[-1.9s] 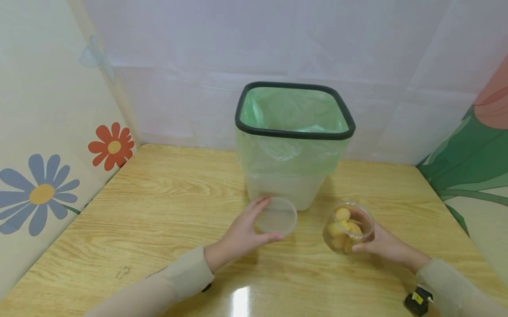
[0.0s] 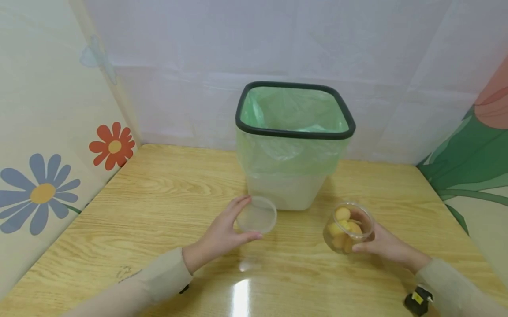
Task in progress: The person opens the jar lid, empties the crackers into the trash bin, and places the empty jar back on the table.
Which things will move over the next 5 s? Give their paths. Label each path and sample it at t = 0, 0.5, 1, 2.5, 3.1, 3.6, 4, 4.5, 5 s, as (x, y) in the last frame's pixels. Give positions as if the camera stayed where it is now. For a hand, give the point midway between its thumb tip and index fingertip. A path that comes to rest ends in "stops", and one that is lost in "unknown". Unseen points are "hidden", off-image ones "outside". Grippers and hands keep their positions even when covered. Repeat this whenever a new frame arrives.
round translucent plastic lid: (256, 216) (252, 218) (252, 221) (252, 229) (250, 228) (248, 226) stops
left hand: (248, 215) (245, 217) (243, 221) (242, 228) (240, 225) (238, 224) unknown

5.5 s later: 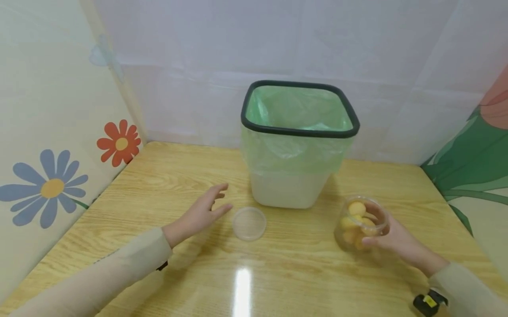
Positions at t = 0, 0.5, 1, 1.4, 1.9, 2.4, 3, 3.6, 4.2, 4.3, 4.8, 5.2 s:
clear jar of yellow crackers: (360, 225) (367, 222) (373, 217) (376, 216) (379, 216) (380, 215) (383, 209) (384, 203) (385, 202) (386, 203) (390, 197) (392, 191)
left hand: (221, 194) (217, 188) (212, 183) (211, 174) (208, 157) (205, 153) (207, 144) (211, 136) (215, 129) (215, 128) (216, 122) (218, 116)
right hand: (352, 219) (357, 215) (364, 210) (366, 209) (368, 208) (370, 208) (373, 203) (374, 199) (375, 200) (375, 200) (379, 194) (382, 187)

